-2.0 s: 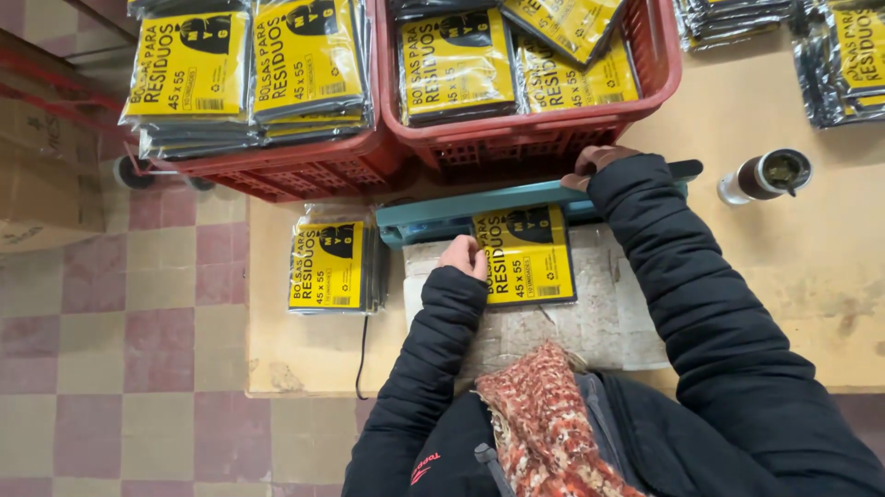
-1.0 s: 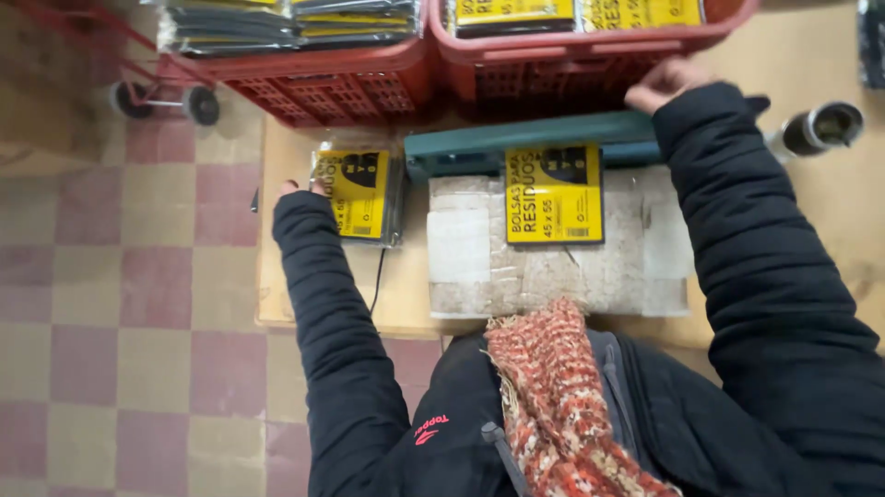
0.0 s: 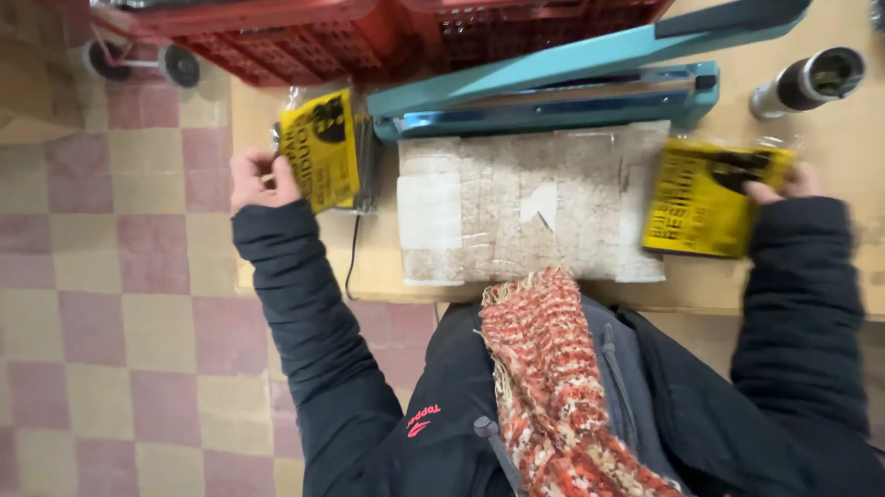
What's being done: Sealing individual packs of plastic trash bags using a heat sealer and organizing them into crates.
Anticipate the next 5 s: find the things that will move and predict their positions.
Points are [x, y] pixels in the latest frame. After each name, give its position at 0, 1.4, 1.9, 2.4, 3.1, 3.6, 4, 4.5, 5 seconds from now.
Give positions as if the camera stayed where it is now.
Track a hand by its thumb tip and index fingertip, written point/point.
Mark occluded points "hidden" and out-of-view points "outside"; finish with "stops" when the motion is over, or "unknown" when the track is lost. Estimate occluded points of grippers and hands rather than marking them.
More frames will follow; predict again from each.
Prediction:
teal heat sealer arm: [588, 58] [603, 53] [585, 72] [575, 70] [581, 86] [633, 59] stops
yellow trash bag pack: [712, 197] [780, 173] [780, 173] [780, 173] [780, 173] [780, 173] [780, 173] hidden hidden
yellow trash bag pack: [321, 149] [552, 148] [556, 152] [556, 152] [556, 152] [567, 151] [670, 190] [745, 220] [793, 181]
yellow trash bag pack: hidden [338, 143] [338, 143] [335, 164] [348, 159] [393, 173] [523, 209] [569, 211] [557, 172]
left hand: [281, 160]/[274, 162] [500, 132]/[493, 131] [402, 125]/[394, 129] [293, 143]/[282, 149] [302, 139]/[295, 132] [347, 182]/[339, 179] [460, 208]/[457, 200] [521, 198]/[520, 196] [506, 151]/[502, 153]
right hand: [742, 186]/[754, 164] [570, 55]/[585, 35] [585, 72]/[598, 57] [573, 72]/[585, 61] [586, 77]/[593, 66] [593, 143]/[619, 114] [716, 177]/[728, 156] [768, 213]/[796, 203] [596, 139]/[609, 125]

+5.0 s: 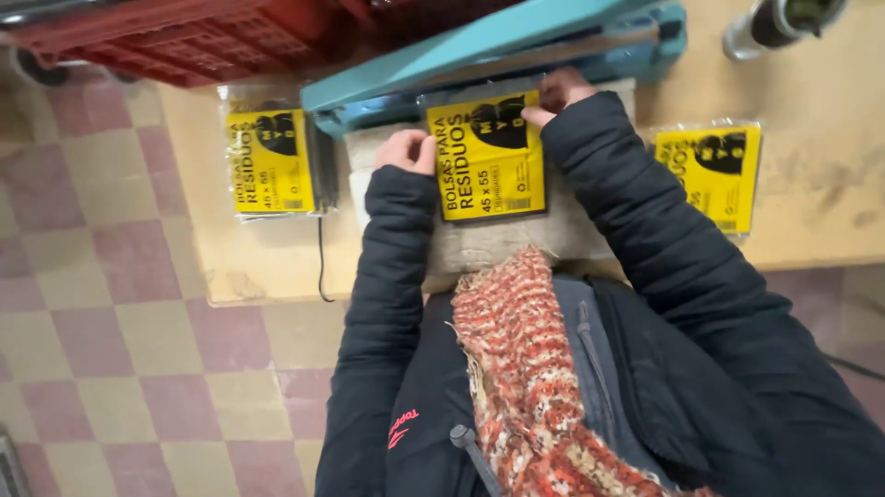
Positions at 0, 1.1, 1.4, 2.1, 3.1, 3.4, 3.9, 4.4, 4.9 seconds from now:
teal heat sealer arm: [512, 30] [481, 32] [471, 25] [455, 24] [518, 50] [518, 50] [518, 50] [518, 50] outside
yellow trash bag pack: [487, 156] [483, 119] [488, 123] [488, 123] [500, 126] [709, 153] [721, 137] stops
yellow trash bag pack: [270, 162] [270, 162] [270, 162] [278, 155] [297, 165] [421, 193] [508, 180] [481, 118] [482, 116]
left hand: [429, 140]/[425, 142] [414, 107]/[408, 110] [264, 132]/[244, 131] [234, 146]/[229, 153] [247, 180]/[243, 176] [352, 198]/[346, 195] [446, 174]/[444, 168] [426, 100]/[419, 104] [422, 94]/[414, 94]
right hand: [524, 113]/[537, 95] [483, 36]/[497, 13] [479, 34]/[495, 10] [480, 35]/[495, 15] [547, 109]/[567, 90] [758, 136]/[771, 119] [583, 162]/[575, 140] [525, 70]/[541, 63] [453, 13]/outside

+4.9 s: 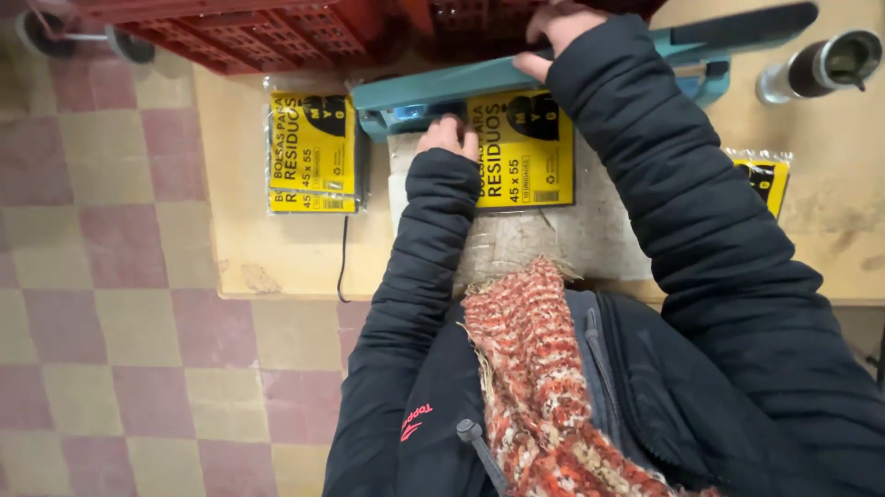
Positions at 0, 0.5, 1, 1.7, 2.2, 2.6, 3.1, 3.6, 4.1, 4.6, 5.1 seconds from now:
teal heat sealer arm: [553, 65] [534, 58] [542, 57] [589, 89] [597, 52] [597, 52] [597, 52] [597, 52] [597, 52] [593, 40] [565, 53]
yellow trash bag pack: [521, 149] [529, 151] [529, 151] [529, 151] [531, 153] [730, 201] [779, 168] stops
yellow trash bag pack: [311, 144] [311, 144] [305, 143] [288, 162] [382, 202] [494, 208] [547, 189] [536, 154] [540, 145] [537, 148] [538, 138]
left hand: [467, 123]/[458, 122] [296, 122]/[272, 123] [258, 132]/[248, 138] [248, 171]/[240, 169] [322, 206]/[315, 211] [431, 200]/[425, 190] [488, 177]/[487, 172] [481, 111]/[481, 112] [476, 108]/[462, 112] [470, 109]/[463, 98] [474, 103]/[463, 112]
right hand: [517, 54]/[536, 26] [531, 65]/[546, 49] [529, 61]/[545, 44] [566, 62]/[569, 55] [572, 144]/[593, 123] [766, 190]/[775, 174] [599, 163]/[595, 150] [581, 103]/[586, 97] [583, 84]/[594, 89] [548, 50]/[569, 51] [539, 47]/[551, 33]

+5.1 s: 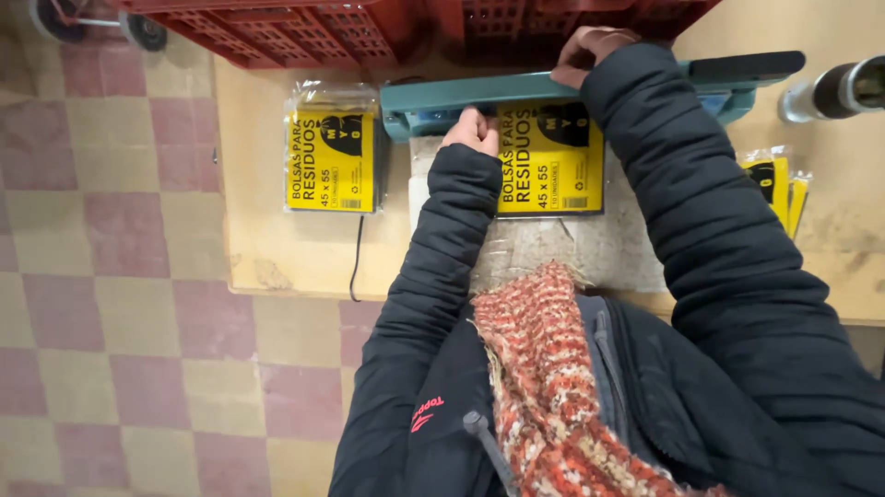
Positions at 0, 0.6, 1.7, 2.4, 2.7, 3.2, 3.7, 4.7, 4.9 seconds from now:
teal heat sealer arm: [581, 83] [577, 96] [630, 71] [630, 71] [630, 71] [630, 71] [630, 71] [582, 84] [577, 88]
yellow trash bag pack: [550, 159] [549, 167] [549, 167] [714, 223] [722, 231] [778, 224] stops
yellow trash bag pack: [329, 160] [332, 169] [334, 156] [322, 171] [380, 180] [545, 159] [547, 158] [557, 166] [557, 166]
left hand: [490, 122]/[479, 130] [297, 160]/[271, 160] [286, 145]/[278, 148] [267, 163]/[260, 165] [347, 196]/[343, 193] [501, 149]/[492, 152] [502, 140]/[497, 136] [322, 137]/[299, 133] [303, 144]/[282, 147]
right hand: [555, 75]/[566, 62] [555, 88]/[569, 75] [582, 123]/[597, 122] [748, 199]/[757, 180] [744, 202]/[776, 189] [600, 131]/[598, 133] [596, 116]/[604, 113] [558, 78]/[576, 60] [557, 81]/[573, 64]

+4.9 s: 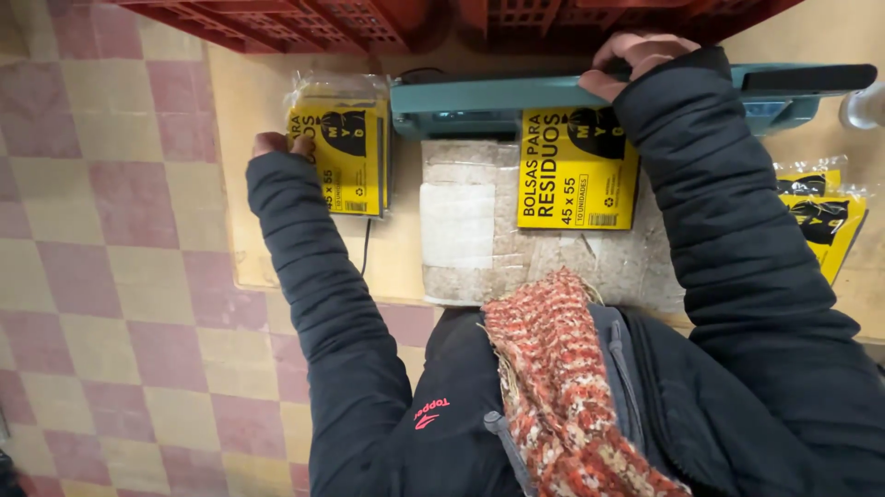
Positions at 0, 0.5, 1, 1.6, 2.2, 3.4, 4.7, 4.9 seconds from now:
teal heat sealer arm: [608, 90] [614, 95] [659, 97] [638, 86] [638, 86] [621, 86] [628, 83] [658, 82]
yellow trash bag pack: [577, 168] [577, 168] [577, 168] [632, 183] [834, 242] stops
yellow trash bag pack: [339, 156] [334, 171] [354, 251] [503, 288] [609, 238] [575, 168] stops
yellow trash bag pack: hidden hidden [360, 161] [360, 161] [360, 161] [360, 161] [328, 149] [324, 161]
left hand: [304, 138]/[282, 141] [289, 145]/[278, 144] [293, 198]/[286, 183] [388, 232]/[381, 220] [527, 208]/[525, 197] [513, 132]/[506, 126] [271, 129]/[267, 131] [265, 143]/[262, 145]
right hand: [585, 80]/[604, 60] [582, 84]/[601, 67] [640, 82]/[638, 79] [676, 180]/[705, 150] [679, 231]/[680, 192] [588, 79]/[604, 59] [608, 60]/[616, 49] [637, 107]/[639, 113]

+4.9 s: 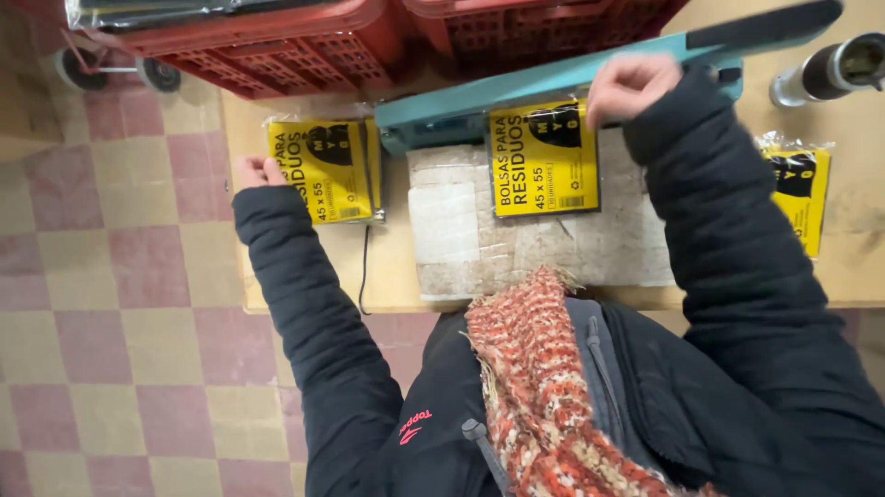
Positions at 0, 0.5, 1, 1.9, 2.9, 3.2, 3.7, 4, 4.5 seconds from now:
teal heat sealer arm: [595, 69] [595, 69] [595, 69] [595, 69] [614, 57] [592, 84] [588, 93] [590, 92] [597, 84]
yellow trash bag pack: [545, 157] [593, 164] [776, 215] [798, 194] stops
yellow trash bag pack: [321, 170] [417, 172] [568, 205] [556, 193] [548, 154] stops
left hand: [268, 160]/[266, 163] [336, 183]/[332, 186] [486, 195]/[484, 191] [494, 153]/[483, 148] [488, 135]/[480, 131] [492, 134]/[484, 131] [368, 154]/[354, 158] [312, 159]/[293, 163] [297, 148]/[285, 139]
right hand: [591, 96]/[594, 102] [628, 154]/[643, 122] [703, 189]/[735, 158] [593, 167]/[583, 154] [582, 75]/[582, 69] [567, 77]/[570, 67] [573, 80]/[583, 64] [572, 80]/[582, 68] [578, 73]/[590, 64]

